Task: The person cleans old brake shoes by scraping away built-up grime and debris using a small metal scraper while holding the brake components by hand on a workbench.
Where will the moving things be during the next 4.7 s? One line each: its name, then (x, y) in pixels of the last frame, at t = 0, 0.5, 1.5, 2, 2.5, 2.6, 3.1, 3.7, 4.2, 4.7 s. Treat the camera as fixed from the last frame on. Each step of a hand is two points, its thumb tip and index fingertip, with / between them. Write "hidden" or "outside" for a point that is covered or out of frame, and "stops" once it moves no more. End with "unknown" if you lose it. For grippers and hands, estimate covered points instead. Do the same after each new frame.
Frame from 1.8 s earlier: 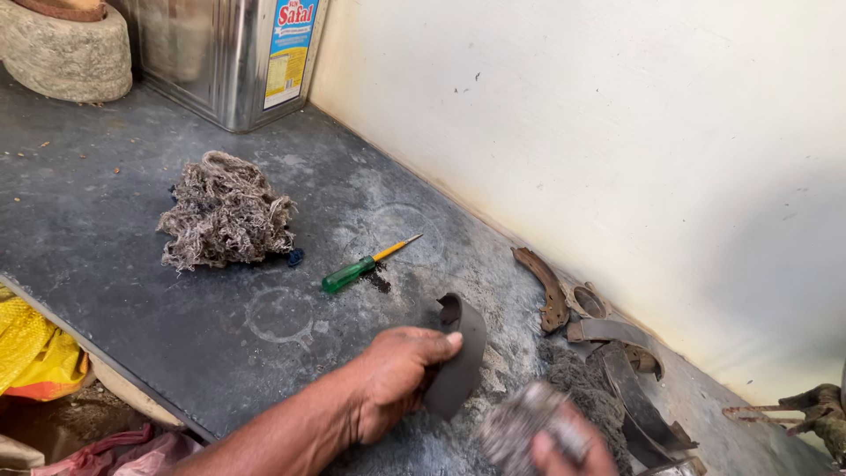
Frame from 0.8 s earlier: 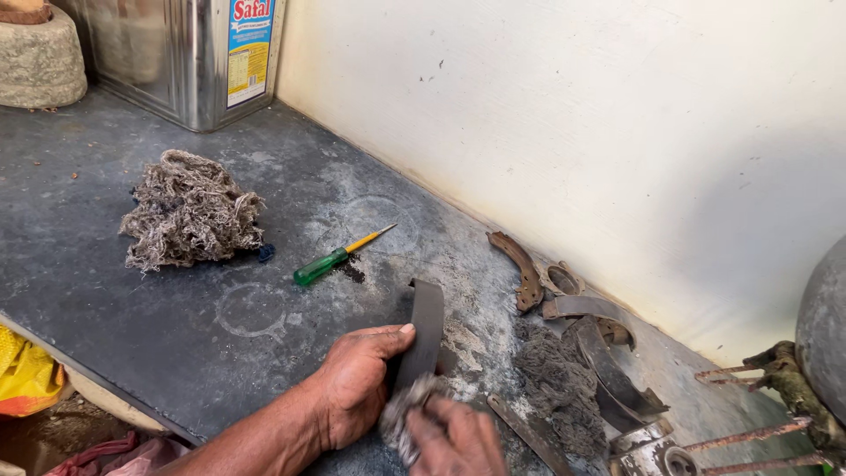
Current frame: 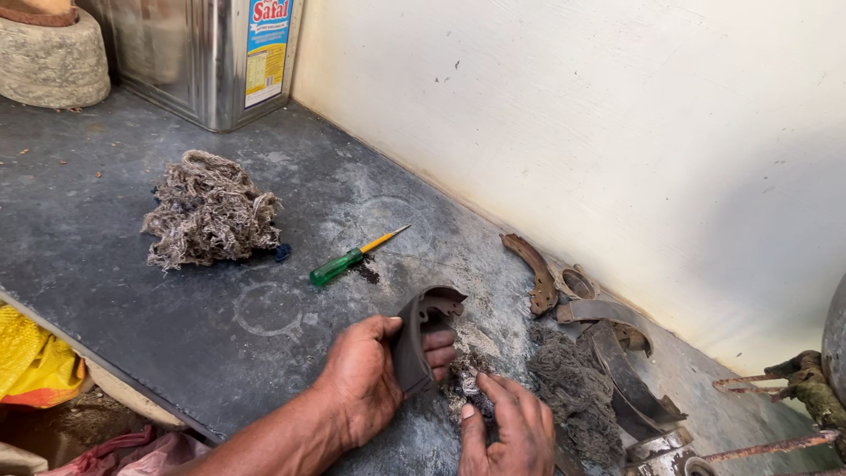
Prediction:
dark curved brake shoe: (415, 340) (433, 349) (419, 328) (449, 324) (495, 341) (496, 327) (484, 309) (504, 323) (507, 326) (510, 336)
small wad of cotton rag: (469, 379) (480, 398) stops
flat metal scraper: (564, 461) (564, 461) (541, 406) (551, 389) (562, 369) (560, 368) (534, 341) (548, 344) (546, 349) (557, 347)
left hand: (390, 317)/(437, 329) (423, 318)/(439, 337) (450, 349)/(441, 318) (480, 341)/(467, 315) (506, 386)/(493, 335) (509, 363)/(487, 330) (508, 336)/(487, 315) (524, 347)/(502, 325) (519, 347)/(502, 331) (526, 357)/(507, 337)
right hand: (472, 414)/(482, 377) (423, 414)/(473, 355) (517, 398)/(531, 369) unknown

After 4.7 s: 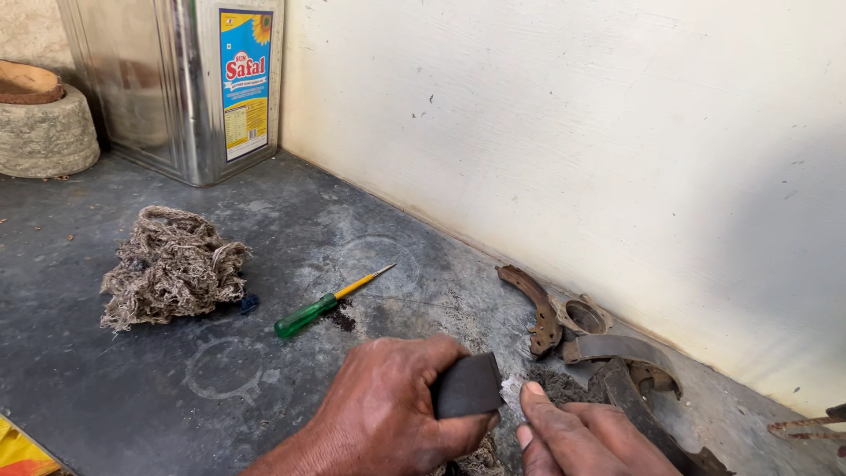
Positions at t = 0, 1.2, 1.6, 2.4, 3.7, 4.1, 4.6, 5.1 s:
dark curved brake shoe: (465, 386) (459, 375) (464, 390) (468, 399) (476, 404) (475, 397) (466, 400) (475, 413)
flat metal scraper: (514, 399) (507, 385) (509, 388) (510, 390) (507, 382) (518, 380) (536, 414) (517, 424)
left hand: (481, 413)/(466, 387) (478, 415)/(454, 384) (479, 422)/(461, 389) (483, 431)/(464, 388) (487, 439)/(466, 404) (482, 420)/(471, 390) (483, 439)/(473, 401) (482, 441)/(476, 401)
right hand: (527, 425)/(530, 390) (525, 428)/(526, 393) (529, 433)/(532, 399) (525, 423)/(520, 388) (519, 414)/(518, 373) (520, 407)/(526, 370) (548, 431)/(558, 390) (532, 438)/(535, 403)

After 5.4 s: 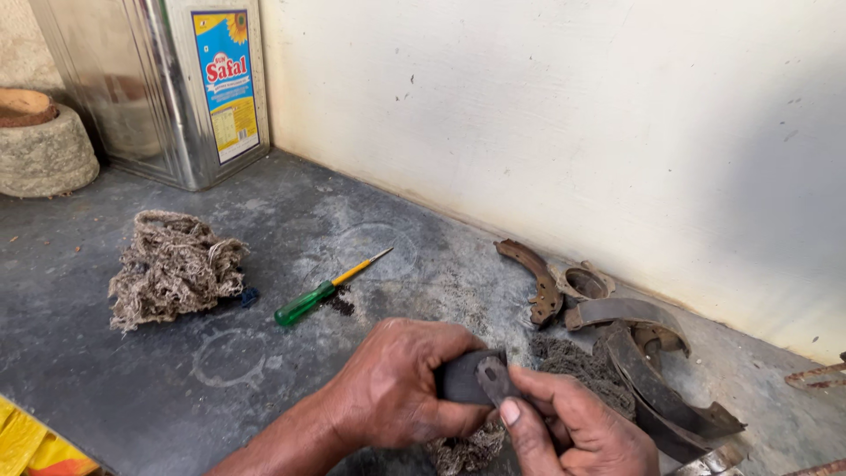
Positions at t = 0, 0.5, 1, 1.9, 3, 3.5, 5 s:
dark curved brake shoe: (463, 378) (367, 393) (375, 397) (403, 395) (433, 397) stops
small wad of cotton rag: (465, 448) (465, 448) (490, 383) (507, 381) stops
flat metal scraper: (500, 385) (478, 433) (517, 386) (485, 440) (491, 375) (427, 386) (446, 367)
left hand: (484, 409)/(474, 375) (408, 441)/(397, 403) (363, 456)/(377, 371) (383, 421)/(364, 405) (421, 433)/(404, 409) stops
right hand: (516, 410)/(516, 380) (467, 453)/(479, 399) (515, 411)/(522, 371) (503, 467)/(529, 444) (492, 399)/(500, 368) (454, 412)/(457, 371) (465, 421)/(463, 362)

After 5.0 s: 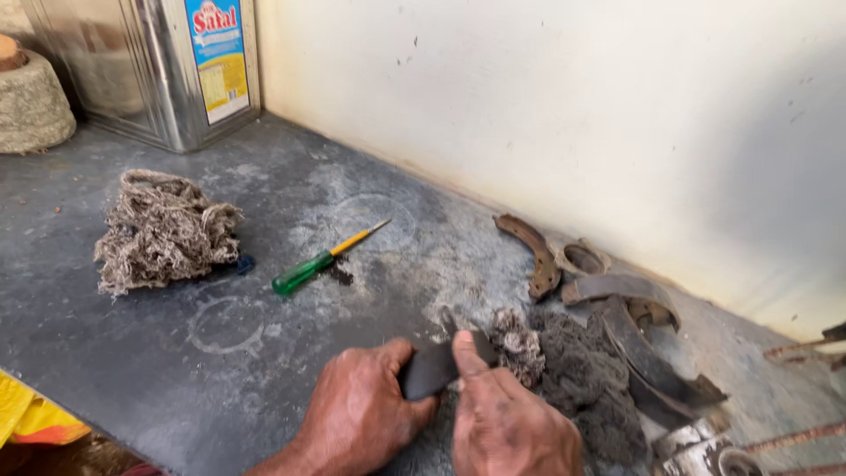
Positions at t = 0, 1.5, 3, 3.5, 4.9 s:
dark curved brake shoe: (436, 366) (391, 350) (404, 366) (405, 360) (410, 368)
flat metal scraper: (452, 335) (444, 384) (442, 355) (451, 357) (458, 354)
left hand: (427, 395)/(414, 370) (395, 379)/(364, 345) (402, 393)/(381, 362) (407, 387)/(385, 357) (403, 396)/(375, 371)
right hand: (471, 386)/(469, 330) (455, 409)/(459, 356) (453, 390)/(458, 341) (457, 395)/(461, 349) (467, 384)/(473, 344)

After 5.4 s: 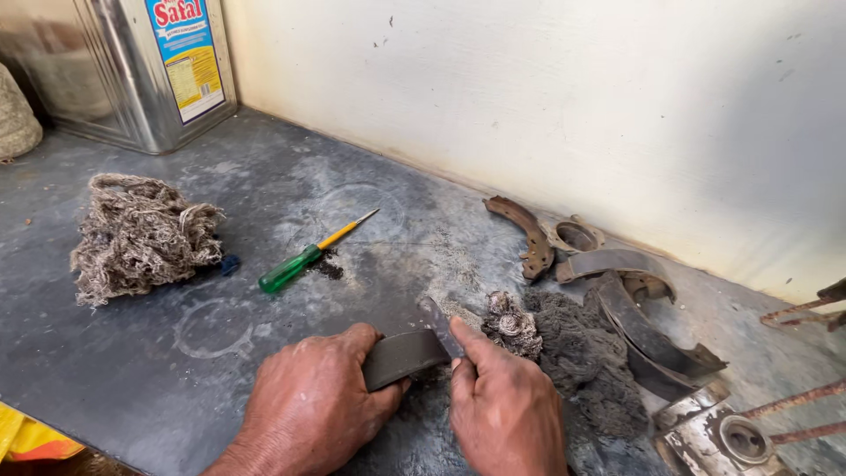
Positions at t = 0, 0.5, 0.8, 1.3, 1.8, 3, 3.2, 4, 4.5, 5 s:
dark curved brake shoe: (402, 356) (391, 358) (389, 358) (408, 345) (396, 338) (401, 359) (390, 377) (390, 372) (373, 360) (387, 355)
flat metal scraper: (443, 331) (404, 340) (409, 337) (438, 328) (395, 347) (497, 336) (459, 358) (448, 349) (450, 338) (440, 341)
left hand: (395, 388)/(368, 360) (400, 388)/(369, 357) (397, 388)/(371, 354) (410, 381)/(388, 329) (374, 377)/(357, 357) (364, 379)/(363, 365) (359, 376)/(370, 337) (398, 311)/(415, 345) (381, 381)/(369, 355) (402, 401)/(384, 353)
right hand: (451, 366)/(455, 315) (434, 383)/(433, 325) (441, 385)/(439, 331) (451, 359)/(455, 308) (430, 389)/(423, 331) (482, 367)/(503, 319) (451, 388)/(459, 336) (442, 374)/(449, 355) (470, 370)/(473, 346) (450, 369)/(455, 332)

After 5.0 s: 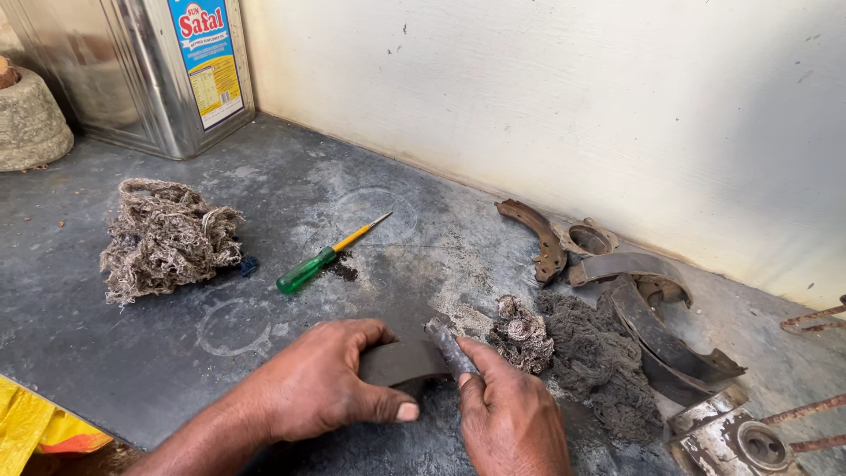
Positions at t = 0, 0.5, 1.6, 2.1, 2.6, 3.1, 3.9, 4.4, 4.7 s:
flat metal scraper: (451, 349) (451, 356) (435, 360) (437, 349) (479, 363) (429, 384) (443, 384) (443, 371) (437, 369)
left hand: (414, 408)/(396, 360) (409, 410)/(395, 366) (406, 407)/(392, 375) (407, 407)/(389, 375) (404, 404)/(391, 368) (402, 400)/(385, 374) (404, 403)/(392, 370) stops
right hand: (461, 377)/(466, 340) (462, 383)/(466, 340) (448, 387)/(449, 332) (452, 386)/(454, 337) (479, 398)/(484, 337) (442, 426)/(442, 374) (467, 406)/(461, 384) (465, 396)/(463, 373) (462, 396)/(460, 374)

